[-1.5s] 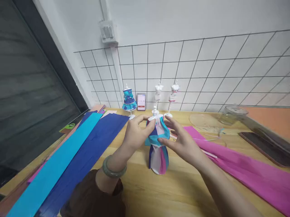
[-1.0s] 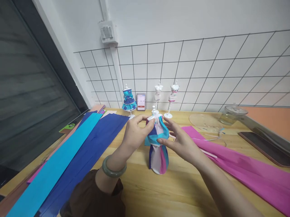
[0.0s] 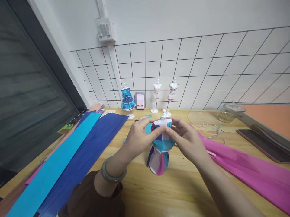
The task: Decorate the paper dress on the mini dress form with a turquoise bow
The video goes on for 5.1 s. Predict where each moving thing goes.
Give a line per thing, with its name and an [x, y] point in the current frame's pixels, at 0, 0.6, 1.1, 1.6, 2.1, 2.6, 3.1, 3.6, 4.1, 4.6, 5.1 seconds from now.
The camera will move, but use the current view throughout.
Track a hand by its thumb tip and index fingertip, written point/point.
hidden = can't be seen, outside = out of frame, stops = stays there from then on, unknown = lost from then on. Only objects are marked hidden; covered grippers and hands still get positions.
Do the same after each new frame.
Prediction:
mini dress form with striped paper dress: [160, 145] [159, 146] [159, 146] [158, 143] [158, 143] [158, 143] [163, 147] [170, 149] [177, 156] [175, 158] [163, 150]
left hand: [164, 128]/[161, 123] [162, 127]/[159, 124] [168, 133]/[161, 123] [161, 125]/[153, 122] [159, 125]/[154, 123] [160, 124]/[153, 122] [171, 135]/[163, 126] [187, 151]/[172, 129] [176, 137]/[176, 124] [175, 139]/[174, 122] [158, 124]/[159, 119]
right hand: [165, 127]/[163, 121] [160, 133]/[162, 120] [161, 131]/[163, 121] [169, 126]/[167, 115] [165, 131]/[164, 132] [165, 131]/[165, 134] [176, 122]/[170, 117] [184, 121]/[180, 122] [190, 122]/[182, 122] [184, 126]/[175, 124] [175, 130]/[170, 122]

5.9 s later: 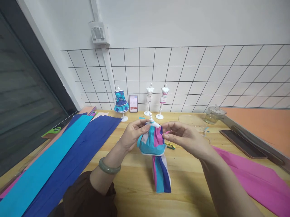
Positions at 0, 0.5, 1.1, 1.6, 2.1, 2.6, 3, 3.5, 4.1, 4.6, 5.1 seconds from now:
mini dress form with striped paper dress: [154, 151] [154, 151] [155, 150] [155, 150] [155, 150] [146, 143] [146, 144] [145, 143] [148, 146] [147, 147] [160, 170]
left hand: [150, 126]/[151, 121] [149, 126]/[150, 121] [150, 125]/[150, 120] [152, 125]/[149, 121] [153, 124]/[146, 120] [142, 117]/[139, 122] [142, 119]/[139, 124] [142, 120]/[139, 125] [144, 120]/[141, 126] [140, 117]/[140, 128] [160, 133]/[159, 117]
right hand: [164, 136]/[159, 129] [163, 136]/[164, 131] [163, 134]/[163, 135] [164, 132]/[166, 134] [164, 135]/[165, 134] [156, 145]/[155, 140] [155, 147]/[144, 147] [148, 146]/[140, 149] [155, 146]/[146, 145] [157, 151]/[149, 151] [161, 132]/[155, 132]

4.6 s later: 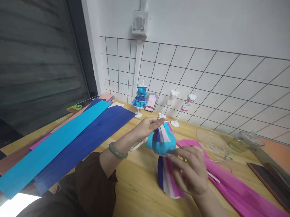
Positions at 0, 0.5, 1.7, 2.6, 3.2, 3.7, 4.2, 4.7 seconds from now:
mini dress form with striped paper dress: [165, 153] [179, 184] [184, 153] [182, 149] [178, 157] [166, 150] [163, 147] [151, 137]
left hand: [166, 118]/[161, 130] [190, 143]/[186, 125] [176, 144]/[180, 145] [169, 142]/[180, 137] [193, 143]/[191, 132] [177, 129]/[175, 125] [174, 127]/[172, 124] [150, 109]/[151, 111]
right hand: [175, 161]/[167, 157] [188, 142]/[177, 139] [214, 129]/[205, 128] [211, 130]/[202, 127] [200, 137]/[194, 130] [193, 133]/[186, 125] [183, 128]/[173, 125] [164, 136]/[166, 128]

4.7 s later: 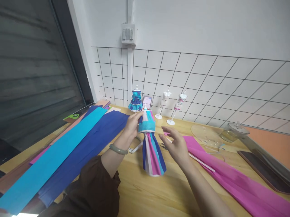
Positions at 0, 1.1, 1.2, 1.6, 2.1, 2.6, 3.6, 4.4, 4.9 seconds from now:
mini dress form with striped paper dress: [149, 137] [154, 145] [155, 145] [154, 147] [152, 142] [157, 147] [161, 145] [162, 146] [165, 145]
left hand: [145, 111]/[146, 113] [152, 117]/[148, 122] [153, 118]/[149, 123] [154, 118]/[149, 124] [153, 115]/[152, 118] [165, 123]/[163, 123] [169, 128]/[171, 124] [170, 131]/[172, 124] [158, 132]/[167, 125]
right hand: [160, 135]/[161, 127] [158, 140]/[158, 138] [158, 140]/[158, 137] [163, 140]/[160, 141] [163, 143]/[160, 140] [171, 129]/[163, 125] [175, 126]/[166, 126] [173, 129]/[165, 126] [175, 126]/[167, 125]

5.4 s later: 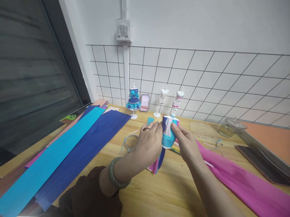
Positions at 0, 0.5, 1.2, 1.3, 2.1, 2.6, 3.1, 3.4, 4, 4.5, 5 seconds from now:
mini dress form with striped paper dress: [164, 144] [162, 144] [161, 144] [161, 144] [158, 142] [158, 142] [158, 142] [157, 142] [158, 142] [158, 142] [154, 143]
left hand: [160, 134]/[166, 128] [165, 125]/[165, 125] [169, 129]/[170, 127] [169, 129]/[170, 127] [165, 126]/[165, 122] [163, 127]/[163, 122] [162, 126]/[163, 121] [162, 127]/[163, 123] [162, 127]/[163, 125] [162, 125]/[166, 122] [161, 127]/[162, 122]
right hand: [172, 125]/[165, 123] [171, 125]/[163, 123] [169, 128]/[161, 125] [169, 128]/[161, 125] [168, 128]/[162, 121] [164, 132]/[158, 124] [165, 131]/[158, 126] [166, 129]/[159, 125] [166, 130]/[160, 126] [168, 128]/[161, 126] [166, 130]/[158, 129]

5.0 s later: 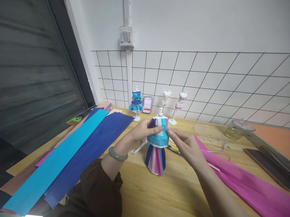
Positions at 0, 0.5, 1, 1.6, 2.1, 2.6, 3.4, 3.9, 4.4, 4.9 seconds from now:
mini dress form with striped paper dress: [157, 144] [159, 144] [160, 144] [164, 146] [172, 147] [181, 147] [184, 145] stops
left hand: [163, 129]/[165, 124] [166, 132]/[167, 126] [163, 122]/[166, 126] [172, 129]/[173, 124] [178, 140]/[178, 130] [181, 148]/[177, 139] [177, 149]/[176, 149] [178, 144]/[175, 146] [179, 144]/[180, 144] [181, 146]/[177, 143]
right hand: [169, 132]/[161, 130] [167, 134]/[162, 130] [170, 131]/[162, 129] [164, 137]/[170, 118] [178, 131]/[176, 119] [189, 126]/[184, 120] [197, 122]/[192, 119] stops

